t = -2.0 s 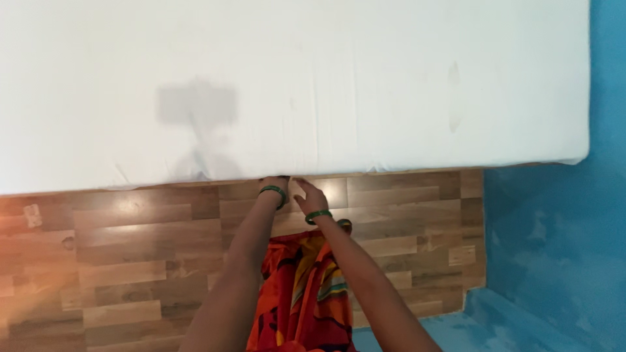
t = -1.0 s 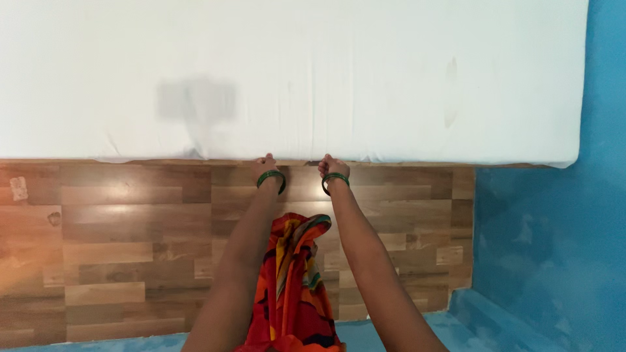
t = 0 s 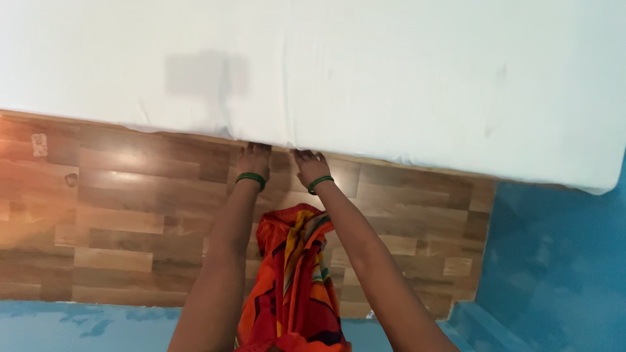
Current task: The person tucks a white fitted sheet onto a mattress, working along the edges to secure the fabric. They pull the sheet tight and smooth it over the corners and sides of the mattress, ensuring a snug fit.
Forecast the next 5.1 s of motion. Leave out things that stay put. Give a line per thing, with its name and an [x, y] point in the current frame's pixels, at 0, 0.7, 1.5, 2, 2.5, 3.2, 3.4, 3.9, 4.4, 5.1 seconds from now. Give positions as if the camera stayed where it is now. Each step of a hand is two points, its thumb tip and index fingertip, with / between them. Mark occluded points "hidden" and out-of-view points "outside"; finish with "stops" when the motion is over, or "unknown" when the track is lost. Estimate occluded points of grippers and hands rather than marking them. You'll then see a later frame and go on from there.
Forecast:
white fitted sheet: [313, 74] [304, 67] [305, 62] [306, 74] [287, 77] [287, 92] [290, 90] [288, 82] [277, 78] [271, 71]
left hand: [265, 166]/[267, 141] [264, 172]/[270, 145] [267, 149]/[276, 136] [260, 157]/[276, 137] [242, 165]/[248, 143] [238, 153]/[246, 138] [237, 147]/[241, 141] [239, 162]/[242, 138] [238, 172]/[244, 144] [220, 157]/[224, 137]
right hand: [301, 173]/[295, 149] [304, 170]/[292, 152] [301, 164]/[301, 146] [295, 164]/[289, 145] [300, 158]/[299, 148] [299, 163]/[299, 149] [289, 165]/[293, 148] [272, 165]/[272, 149] [274, 155]/[277, 153] [279, 159]/[282, 149]

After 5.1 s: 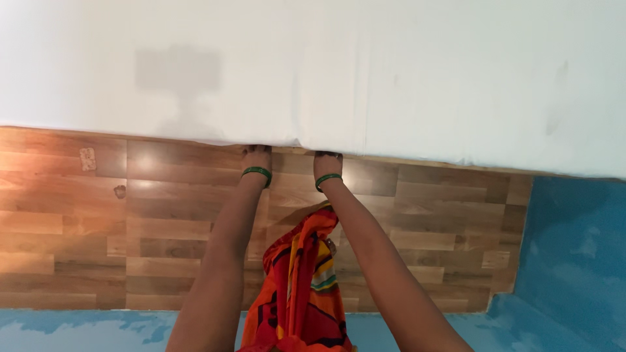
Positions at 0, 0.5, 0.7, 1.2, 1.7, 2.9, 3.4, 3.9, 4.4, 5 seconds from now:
white fitted sheet: [313, 74] [312, 70] [303, 71] [294, 67] [299, 62] [289, 59] [287, 70] [287, 46] [282, 21] [240, 25]
left hand: [264, 162]/[267, 142] [261, 153]/[261, 145] [261, 153]/[262, 146] [258, 159]/[262, 144] [272, 162]/[264, 151] [266, 151]/[261, 145] [250, 164]/[260, 137] [244, 157]/[261, 139] [232, 154]/[249, 131] [213, 128]/[219, 113]
right hand: [321, 162]/[323, 151] [302, 168]/[296, 148] [299, 168]/[293, 147] [295, 167]/[294, 144] [279, 156]/[282, 158] [290, 152]/[294, 146] [290, 164]/[283, 141] [290, 161]/[277, 149] [270, 147]/[270, 135] [240, 127]/[237, 120]

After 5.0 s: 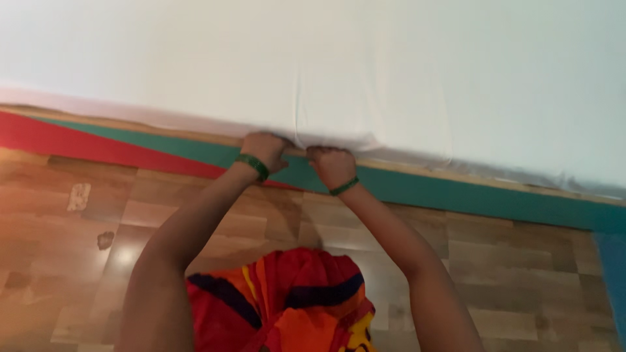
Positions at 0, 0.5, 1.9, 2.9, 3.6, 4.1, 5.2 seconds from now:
white fitted sheet: [313, 73] [316, 72] [352, 85] [352, 82] [344, 80] [337, 77] [331, 78]
left hand: [285, 165]/[291, 150] [276, 152]/[281, 145] [315, 154]/[314, 148] [315, 156]/[309, 149] [315, 153]/[310, 148] [316, 153]/[313, 151] [319, 155]/[321, 140]
right hand: [311, 165]/[310, 156] [328, 166]/[329, 152] [320, 155]/[323, 142] [359, 136]/[358, 136] [343, 139]/[342, 135] [323, 133]/[320, 128] [329, 153]/[331, 135]

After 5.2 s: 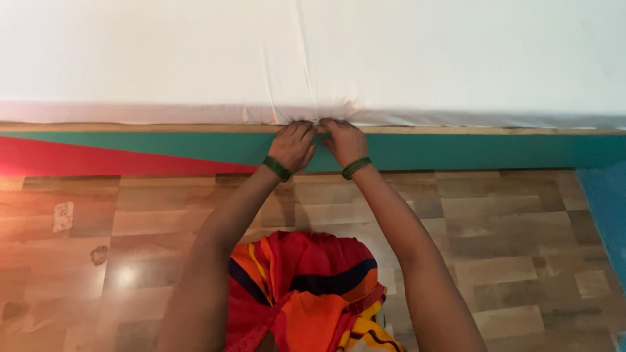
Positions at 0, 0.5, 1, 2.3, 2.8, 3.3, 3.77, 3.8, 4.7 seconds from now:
white fitted sheet: [313, 63] [307, 66] [309, 69] [310, 73] [320, 77] [330, 66] [333, 66] [332, 67] [312, 75]
left hand: [313, 145]/[314, 129] [259, 92]/[270, 110] [261, 97]/[270, 113] [217, 117]/[229, 130] [292, 155]/[296, 136] [297, 159]/[299, 145] [302, 145]/[300, 140] [303, 144]/[300, 138] [315, 147]/[317, 135]
right hand: [323, 142]/[322, 123] [315, 136]/[322, 125] [316, 96]/[312, 108] [316, 127]/[317, 120] [321, 162]/[319, 140] [326, 162]/[321, 148] [334, 153]/[328, 139] [335, 154]/[328, 139] [361, 154]/[371, 146]

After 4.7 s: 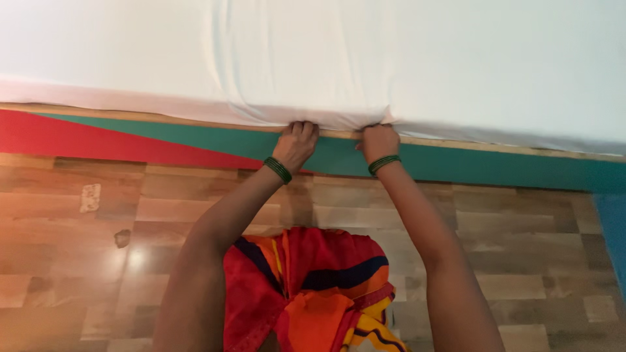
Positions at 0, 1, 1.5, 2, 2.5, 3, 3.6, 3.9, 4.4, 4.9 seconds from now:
white fitted sheet: [313, 65] [277, 63] [299, 58] [308, 57] [291, 63] [266, 59] [231, 58] [235, 59] [243, 57] [239, 57]
left hand: [310, 137]/[312, 124] [268, 133]/[272, 125] [269, 130]/[272, 124] [266, 129]/[267, 125] [268, 130]/[269, 128] [269, 131]/[270, 128] [237, 124]/[238, 127] [218, 100]/[228, 118] [213, 112]/[219, 130] [225, 114]/[217, 99]
right hand: [358, 148]/[368, 141] [362, 150]/[371, 138] [331, 148]/[330, 128] [328, 146]/[327, 130] [324, 141]/[325, 146] [306, 147]/[308, 141] [302, 140]/[305, 137] stops

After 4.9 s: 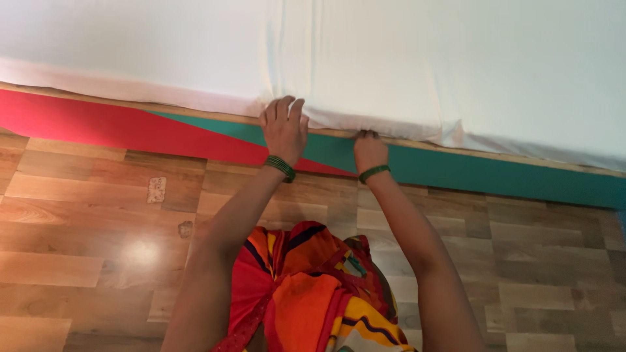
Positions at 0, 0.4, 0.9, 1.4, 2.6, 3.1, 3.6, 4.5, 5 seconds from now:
white fitted sheet: [313, 65] [311, 67] [313, 60] [316, 58] [324, 61] [338, 61] [361, 63] [376, 62] [337, 51]
left hand: [304, 118]/[301, 104] [292, 110]/[294, 107] [283, 113]/[285, 112] [269, 108]/[274, 114] [316, 140]/[317, 126] [324, 141]/[321, 124] [312, 124]/[310, 119] [313, 131]/[317, 121] [329, 128]/[330, 116]
right hand: [359, 143]/[361, 137] [342, 116]/[342, 111] [341, 119]/[343, 120] [345, 133]/[341, 137] [338, 155]/[340, 129] [330, 143]/[333, 130] [364, 149]/[370, 129] [392, 151]/[405, 132] [345, 132]/[343, 117]

